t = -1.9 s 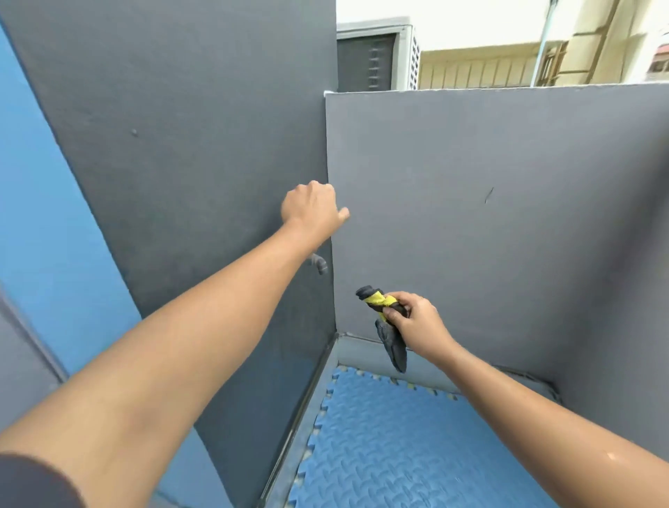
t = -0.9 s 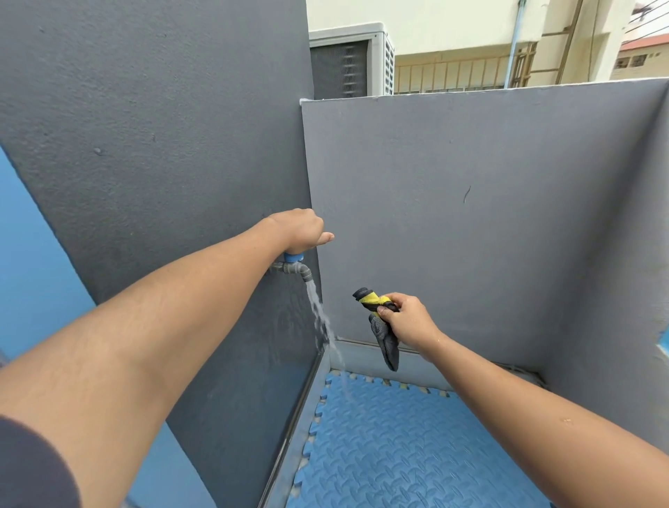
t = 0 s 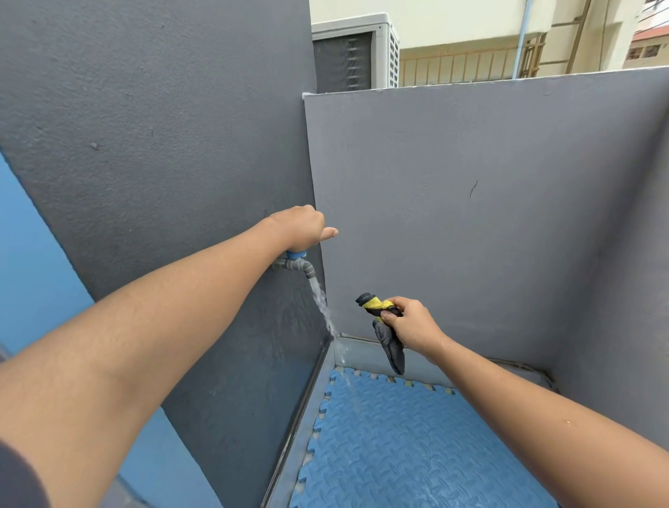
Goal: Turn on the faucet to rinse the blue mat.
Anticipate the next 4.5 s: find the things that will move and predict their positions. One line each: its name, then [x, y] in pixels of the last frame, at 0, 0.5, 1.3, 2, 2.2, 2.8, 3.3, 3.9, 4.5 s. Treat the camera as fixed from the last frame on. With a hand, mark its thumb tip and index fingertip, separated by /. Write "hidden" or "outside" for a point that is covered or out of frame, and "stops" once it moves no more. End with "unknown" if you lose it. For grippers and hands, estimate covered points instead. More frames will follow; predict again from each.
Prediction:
black and yellow cloth: [386, 328] [399, 345] [378, 476] [428, 399] [357, 405] [510, 409] [339, 391] [500, 412] outside
left hand: [334, 226]/[303, 234] [313, 228]/[318, 214] [344, 461]/[337, 442] [342, 459]/[336, 440] [344, 459]/[336, 440] [346, 459]/[337, 439] [345, 459]/[337, 440] [345, 460]/[338, 439] outside
right hand: [386, 313]/[379, 308] [398, 332]/[392, 327] [381, 496]/[377, 472] [432, 407]/[427, 398] [357, 415]/[356, 400] [510, 415]/[534, 417] [342, 397]/[345, 384] [503, 420]/[510, 411] outside

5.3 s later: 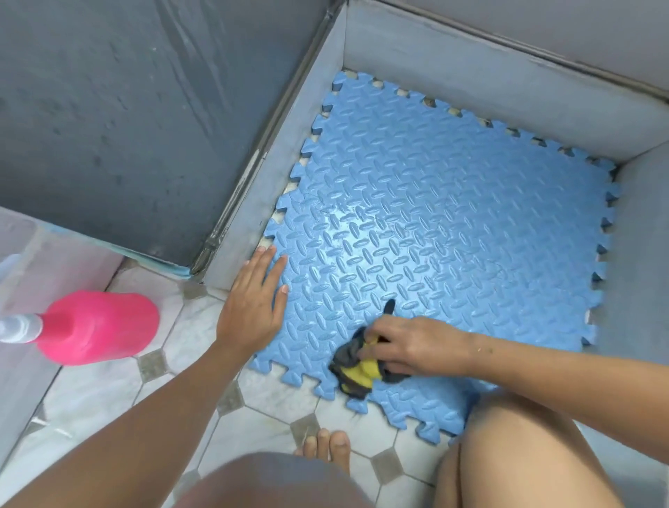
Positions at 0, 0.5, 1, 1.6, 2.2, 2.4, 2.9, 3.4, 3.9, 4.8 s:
black and yellow cloth: [364, 364] [385, 126] [410, 221] [431, 169] [594, 209] [533, 281] [580, 195] [480, 124] [536, 130] [406, 216]
left hand: [280, 285]/[280, 257] [281, 285]/[280, 257] [282, 286]/[281, 260] [332, 210]/[325, 195] [343, 209]/[336, 183] [345, 210]/[337, 183] [343, 209]/[335, 183] [342, 209]/[335, 184] [342, 209]/[336, 183] [299, 305]/[287, 274]
right hand: [381, 361]/[360, 352] [390, 136]/[397, 127] [418, 228]/[414, 207] [396, 194]/[395, 176] [581, 229]/[589, 213] [499, 311]/[494, 287] [554, 212]/[566, 202] [466, 150]/[464, 135] [519, 153]/[522, 149] [407, 220]/[404, 202]

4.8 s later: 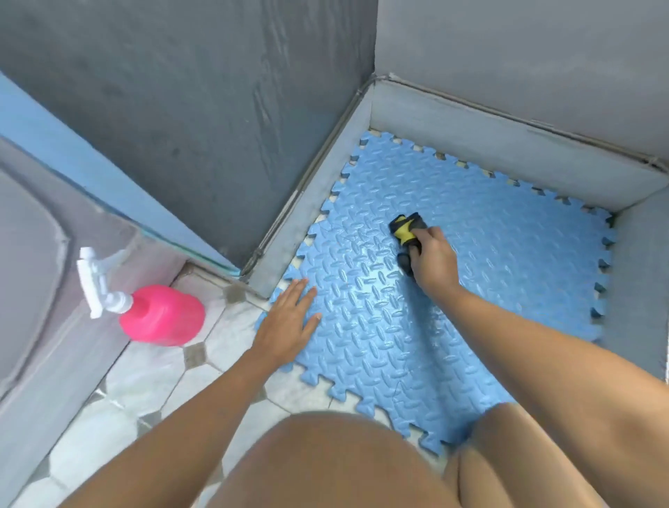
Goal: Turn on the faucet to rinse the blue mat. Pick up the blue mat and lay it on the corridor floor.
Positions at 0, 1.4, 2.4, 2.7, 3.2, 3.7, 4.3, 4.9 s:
blue foam puzzle mat: [439, 304] [439, 304] [446, 273] [403, 223] [349, 175] [346, 179] [337, 181] [365, 188]
black and yellow cloth: [407, 238] [183, 305] stops
left hand: [319, 312]/[312, 288] [246, 331]/[234, 328] [349, 202]/[302, 220] [292, 63]/[223, 85] outside outside outside outside/[201, 17]
right hand: [416, 249]/[414, 234] [262, 307]/[248, 311] [410, 155]/[394, 154] outside outside outside outside [212, 64]/outside

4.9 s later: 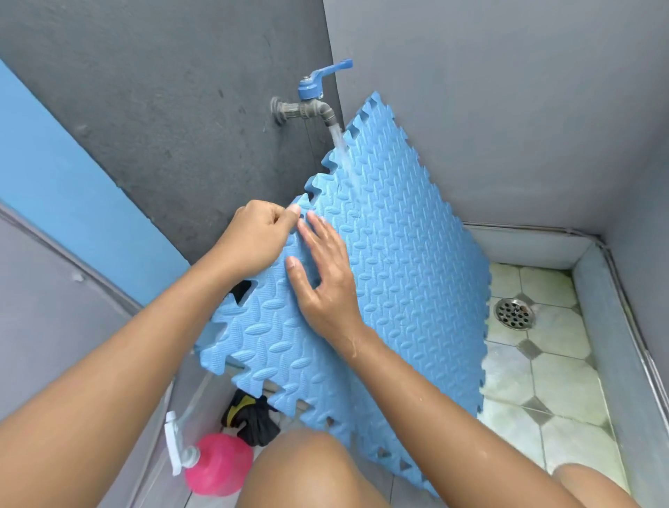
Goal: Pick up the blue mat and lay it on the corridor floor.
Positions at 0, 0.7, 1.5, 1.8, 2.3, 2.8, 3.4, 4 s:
blue foam puzzle mat: [376, 293] [355, 309] [366, 290] [371, 299] [380, 306] [390, 310] [413, 276] hidden
blue faucet handle: [320, 76] [320, 76] [320, 76] [320, 76] [319, 73] [320, 79] outside hidden
left hand: [295, 198]/[283, 237] [295, 207]/[272, 238] [294, 205]/[278, 239] [294, 201]/[279, 236] [294, 201]/[277, 231] [329, 236]/[307, 224] outside/[63, 43] unknown
right hand: [294, 258]/[298, 226] [358, 134]/[362, 125] [363, 338]/[375, 307] [453, 289]/[454, 284] [345, 52]/[341, 95] [329, 60]/[338, 89] outside unknown

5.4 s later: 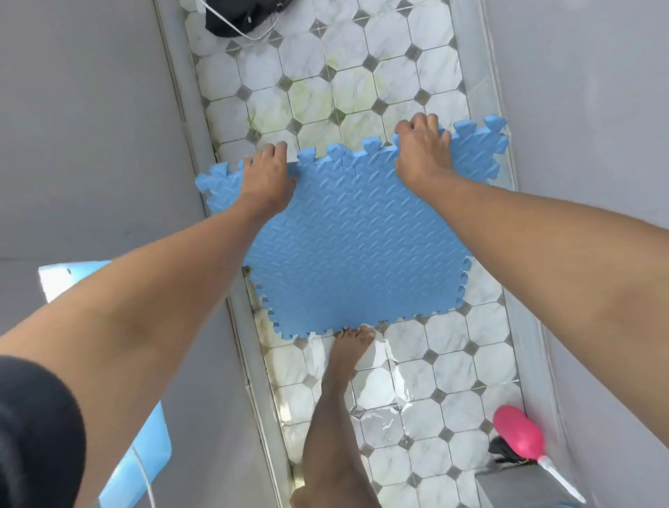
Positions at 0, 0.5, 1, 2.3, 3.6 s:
blue foam puzzle mat: [355, 239] [351, 220] [351, 220] [351, 220] hidden
black and yellow cloth: [504, 450] [504, 450] [504, 450] [546, 504] hidden
pink spray bottle: [521, 434] [521, 434] [521, 434] [529, 471] outside
left hand: [291, 180]/[281, 155] [331, 221]/[318, 190] [482, 440]/[474, 412] outside/[568, 495] unknown
right hand: [413, 157]/[404, 135] [394, 249]/[392, 229] outside outside unknown

